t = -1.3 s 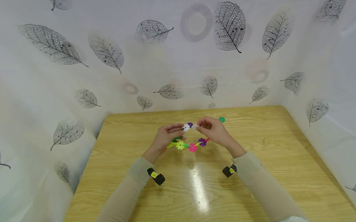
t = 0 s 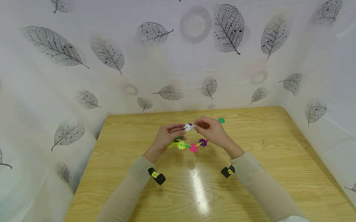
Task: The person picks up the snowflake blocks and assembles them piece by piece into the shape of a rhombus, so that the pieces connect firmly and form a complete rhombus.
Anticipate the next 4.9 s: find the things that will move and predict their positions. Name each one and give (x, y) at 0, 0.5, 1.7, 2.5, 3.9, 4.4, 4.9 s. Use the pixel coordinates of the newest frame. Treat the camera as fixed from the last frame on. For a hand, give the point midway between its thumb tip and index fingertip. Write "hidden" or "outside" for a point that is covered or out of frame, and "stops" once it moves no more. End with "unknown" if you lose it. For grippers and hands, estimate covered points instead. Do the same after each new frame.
white snowflake block: (193, 126) (192, 126) (191, 128) (189, 130) (185, 126) stops
right hand: (194, 127) (192, 127) (193, 127) (191, 129) (214, 123) (217, 123) (210, 125)

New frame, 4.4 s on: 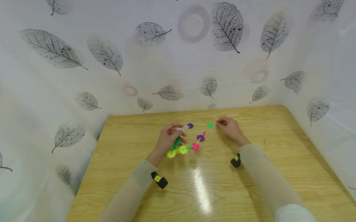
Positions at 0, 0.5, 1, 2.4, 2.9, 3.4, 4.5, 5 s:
light green snowflake block: (210, 125) (210, 125) (212, 126) (197, 125) (193, 126) stops
right hand: (217, 123) (211, 124) (212, 126) (198, 122) (195, 123) stops

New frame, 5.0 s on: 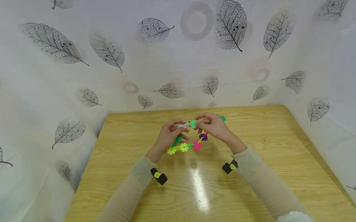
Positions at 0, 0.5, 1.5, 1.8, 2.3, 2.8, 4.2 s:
right hand: (195, 122) (194, 123) (193, 122) (193, 122) (192, 123) (206, 117) (222, 118)

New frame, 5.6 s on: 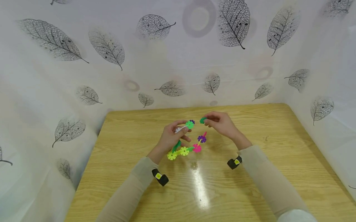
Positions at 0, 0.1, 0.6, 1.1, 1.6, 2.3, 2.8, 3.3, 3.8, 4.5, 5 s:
light green snowflake block: (190, 125) (190, 125) (190, 124) (190, 124) (189, 125) (190, 125) (189, 124) (189, 125) (187, 125) (184, 124) (182, 124)
dark green snowflake block: (203, 121) (202, 121) (197, 121) (197, 121) (196, 121) (194, 122) (193, 122) (192, 122) (191, 122) (188, 122) (186, 121)
right hand: (204, 120) (202, 120) (198, 121) (197, 120) (197, 120) (195, 121) (194, 121) (193, 121) (193, 120) (190, 120) (194, 117)

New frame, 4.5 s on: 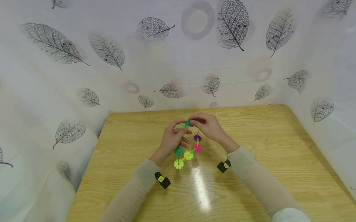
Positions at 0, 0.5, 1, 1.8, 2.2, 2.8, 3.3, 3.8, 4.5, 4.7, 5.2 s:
purple snowflake block: (191, 125) (191, 125) (191, 125) (193, 124) (193, 123) (192, 119) (190, 118) (189, 118) stops

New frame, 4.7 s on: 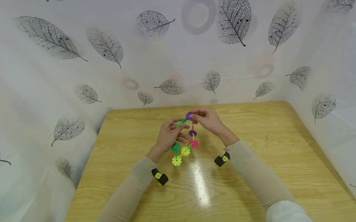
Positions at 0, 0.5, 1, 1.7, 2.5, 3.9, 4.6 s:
multicolored snowflake block chain: (184, 145) (187, 143) (187, 143) (186, 143) (186, 144) (192, 139) (193, 138)
light green snowflake block: (180, 123) (180, 121) (179, 121) (180, 122) (181, 123) (188, 123) (188, 124)
right hand: (190, 115) (192, 112) (193, 123) (189, 121) (191, 116) (193, 115) (193, 119)

